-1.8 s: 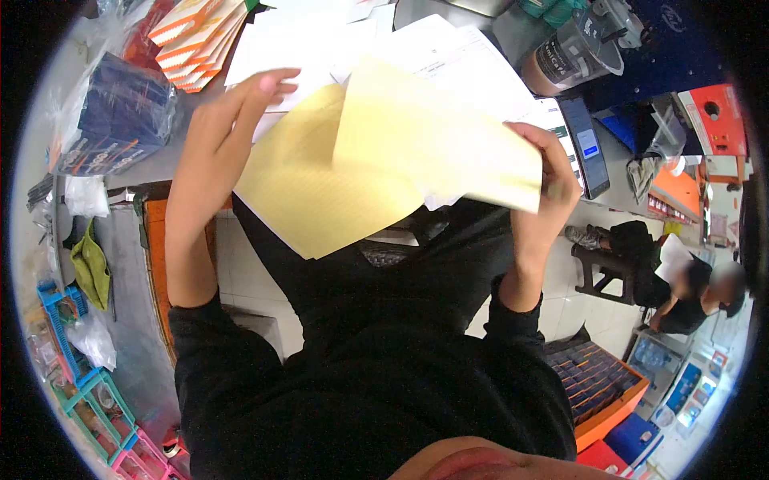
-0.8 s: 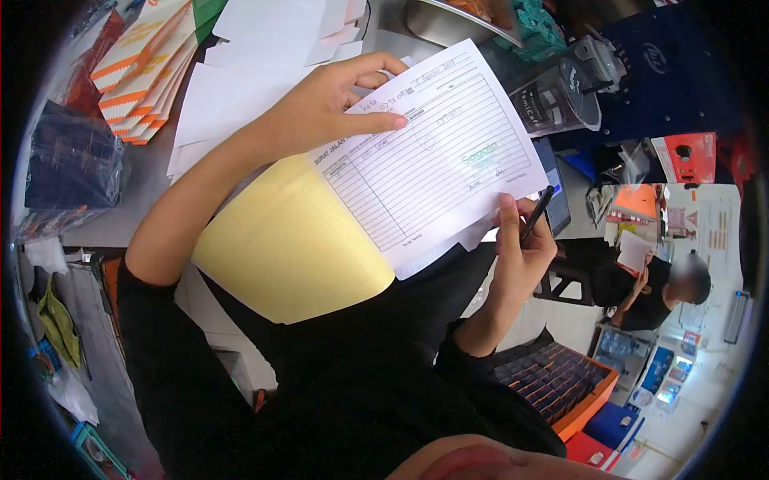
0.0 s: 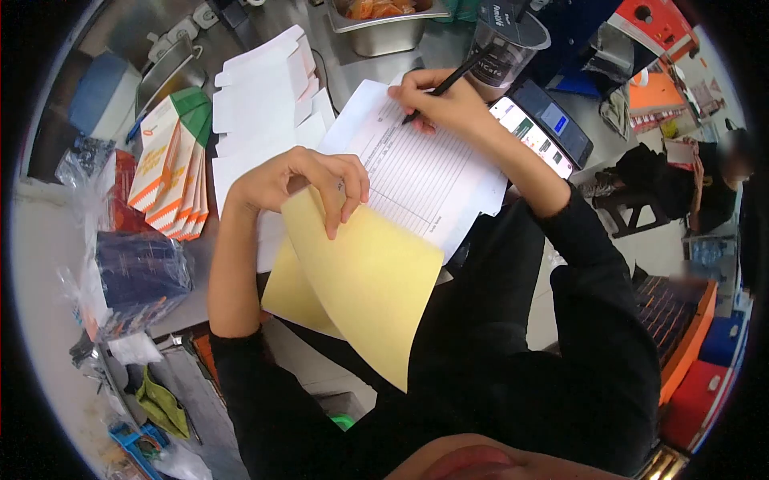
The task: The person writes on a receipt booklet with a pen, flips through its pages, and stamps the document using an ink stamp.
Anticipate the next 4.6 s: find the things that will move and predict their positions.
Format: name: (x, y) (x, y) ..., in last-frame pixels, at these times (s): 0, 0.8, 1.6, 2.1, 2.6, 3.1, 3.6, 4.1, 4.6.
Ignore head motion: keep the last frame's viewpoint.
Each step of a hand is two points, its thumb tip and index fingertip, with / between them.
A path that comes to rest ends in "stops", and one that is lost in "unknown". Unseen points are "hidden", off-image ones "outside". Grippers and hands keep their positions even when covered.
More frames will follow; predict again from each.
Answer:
black pen: (447, 83) (470, 98) hidden hidden (460, 99) (489, 118) (476, 98) (474, 85) (455, 96)
left hand: (313, 235)/(327, 231) (353, 150)/(359, 138) (360, 127)/(364, 119) (360, 131)/(365, 107) (338, 162)/(333, 162) (334, 170)/(359, 132) (335, 165)/(355, 131) (338, 160)/(355, 120) (338, 161)/(354, 128)
right hand: (392, 92)/(410, 110) (395, 102)/(417, 114) (415, 94)/(432, 114) (416, 96)/(431, 116) (406, 95)/(426, 113) (439, 111)/(460, 130) (413, 91)/(426, 108) (414, 106)/(444, 119) (412, 108)/(433, 116)

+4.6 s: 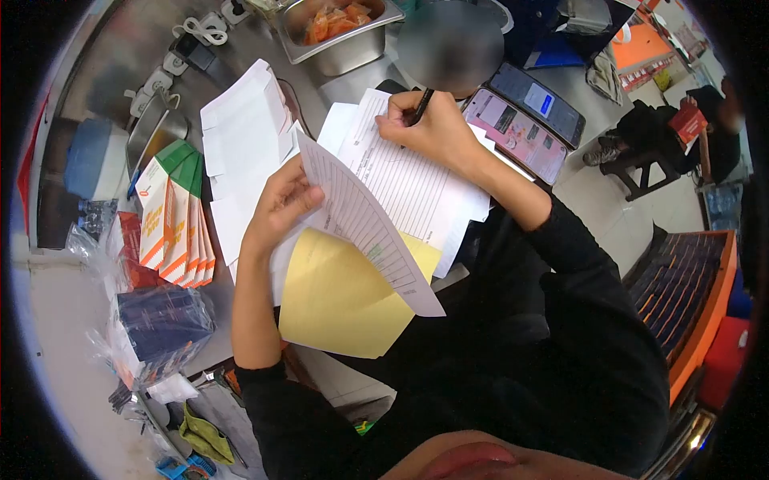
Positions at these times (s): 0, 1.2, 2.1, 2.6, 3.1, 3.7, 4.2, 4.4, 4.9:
black pen: (423, 103) (427, 91) (426, 90) (431, 85) (432, 83) (437, 80) stops
right hand: (382, 126)/(405, 129) (381, 133)/(402, 131) (385, 129)/(404, 129) (385, 122)/(410, 126) (387, 118)/(413, 125) (389, 114)/(410, 122) (392, 109)/(415, 119) stops

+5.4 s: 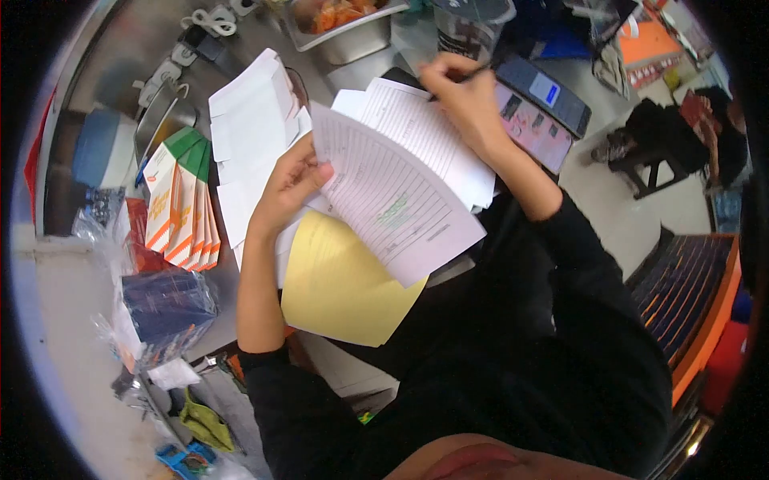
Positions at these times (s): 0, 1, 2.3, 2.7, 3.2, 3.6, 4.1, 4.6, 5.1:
receipt booklet with white and yellow pages: (382, 216) (368, 224) (345, 216) (348, 217) (351, 208) (347, 196) (343, 204) (353, 201) (354, 203)
black pen: (466, 78) (582, 199) (470, 272) (575, 198) (683, 139) (622, 168) (551, 155) (638, 177) (586, 170)
left hand: (332, 171)/(338, 129) (335, 157)/(335, 116) (303, 158)/(309, 135) (324, 163)/(323, 135) (299, 166)/(312, 141) (246, 177)/(269, 194) (258, 187)/(265, 206) (262, 200)/(274, 205) (268, 193)/(282, 202)
right hand: (423, 71)/(431, 87) (517, 167)/(527, 197) (424, 283)/(435, 300) (586, 152)/(557, 218) (711, 107)/(635, 108) (579, 88)/(568, 98) (508, 109)/(509, 106) (616, 89)/(593, 121) (561, 95)/(534, 102)

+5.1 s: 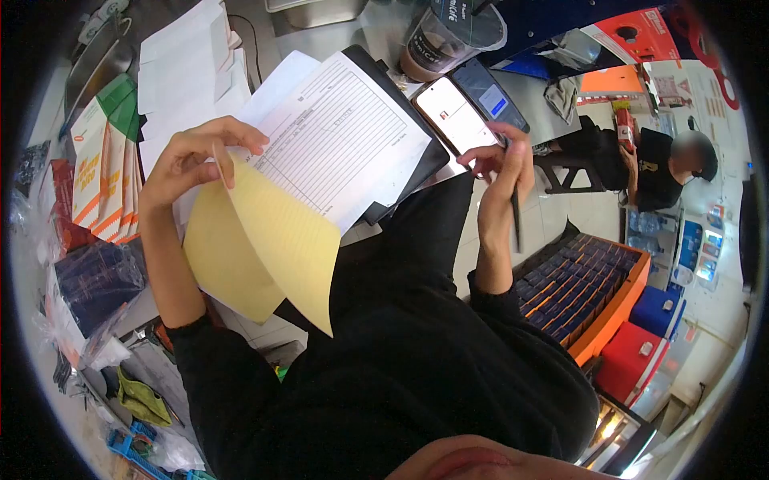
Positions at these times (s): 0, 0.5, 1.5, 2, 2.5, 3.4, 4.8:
receipt booklet with white and yellow pages: (300, 194) (279, 214) (278, 189) (275, 192) (277, 189) (281, 185) (282, 181)
black pen: (514, 202) (352, 64) (369, 52) (378, 46) (363, 59) (375, 58) (384, 53)
left hand: (218, 180)/(226, 185) (235, 188)/(236, 192) (258, 124)/(264, 130) (258, 124)/(264, 132) (247, 148)/(254, 148) (233, 174)/(239, 167) (239, 180)/(251, 164)
right hand: (516, 137)/(487, 129) (300, 54)/(295, 69) (312, 73)/(310, 67) (296, 97)/(289, 77) (294, 71)/(316, 81) (321, 61)/(337, 77) (326, 57)/(339, 70)

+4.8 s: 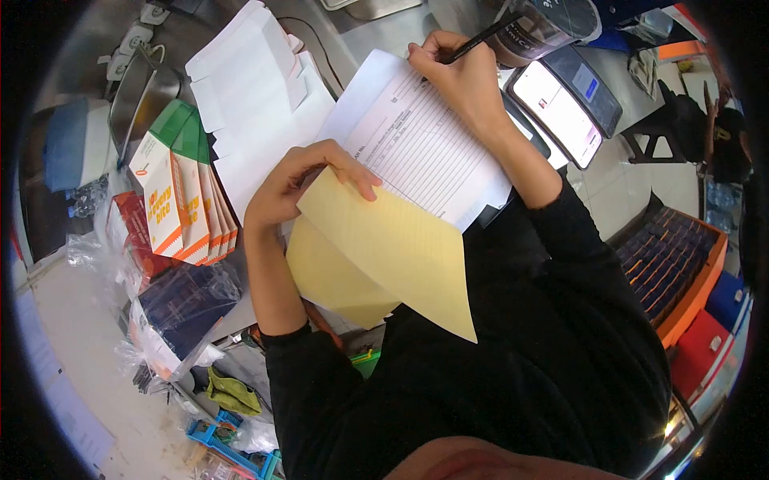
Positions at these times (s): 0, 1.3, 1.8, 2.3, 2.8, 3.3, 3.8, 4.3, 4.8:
black pen: (475, 42) (473, 43) (473, 41) (477, 41) (475, 41) (502, 50) (490, 42) (479, 42) (480, 40)
left hand: (345, 202)/(355, 182) (355, 163)/(369, 159) (337, 168)/(365, 167) (333, 172)/(355, 171) (336, 172)/(358, 170) (351, 183)/(369, 174) (410, 146)/(425, 126) (398, 154)/(428, 123) (416, 152)/(426, 124)
right hand: (411, 51)/(428, 64) (412, 47)/(432, 64) (414, 47)/(431, 61) (414, 47)/(432, 61) (420, 44)/(436, 59) (429, 27)/(445, 47) (427, 38)/(445, 54) stops

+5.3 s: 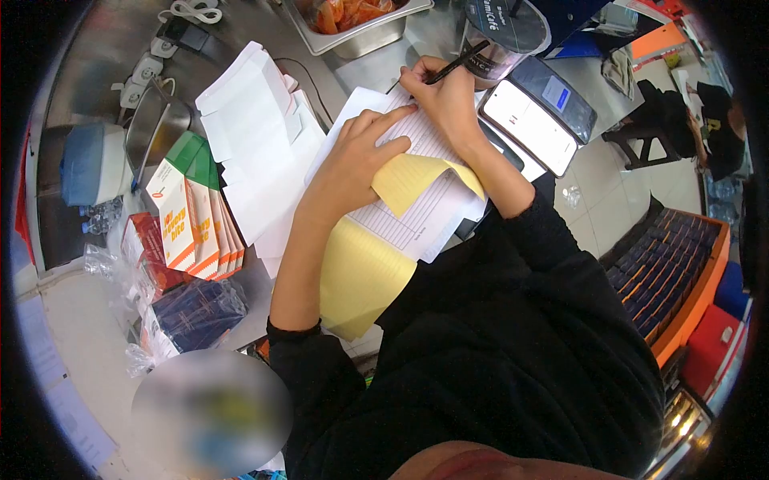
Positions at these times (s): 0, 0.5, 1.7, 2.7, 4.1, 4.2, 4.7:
receipt booklet with white and yellow pages: (389, 221) (389, 221) (365, 234) (360, 232) stops
black pen: (449, 67) (453, 67) hidden (356, 136) stops
left hand: (399, 173)/(398, 152) (402, 176)/(398, 152) (329, 169)/(344, 162) (299, 226)/(324, 197) (305, 222)/(324, 197) stops
right hand: (403, 74)/(416, 85) (406, 70)/(420, 81) (353, 131)/(368, 149) (311, 166)/(333, 169) stops

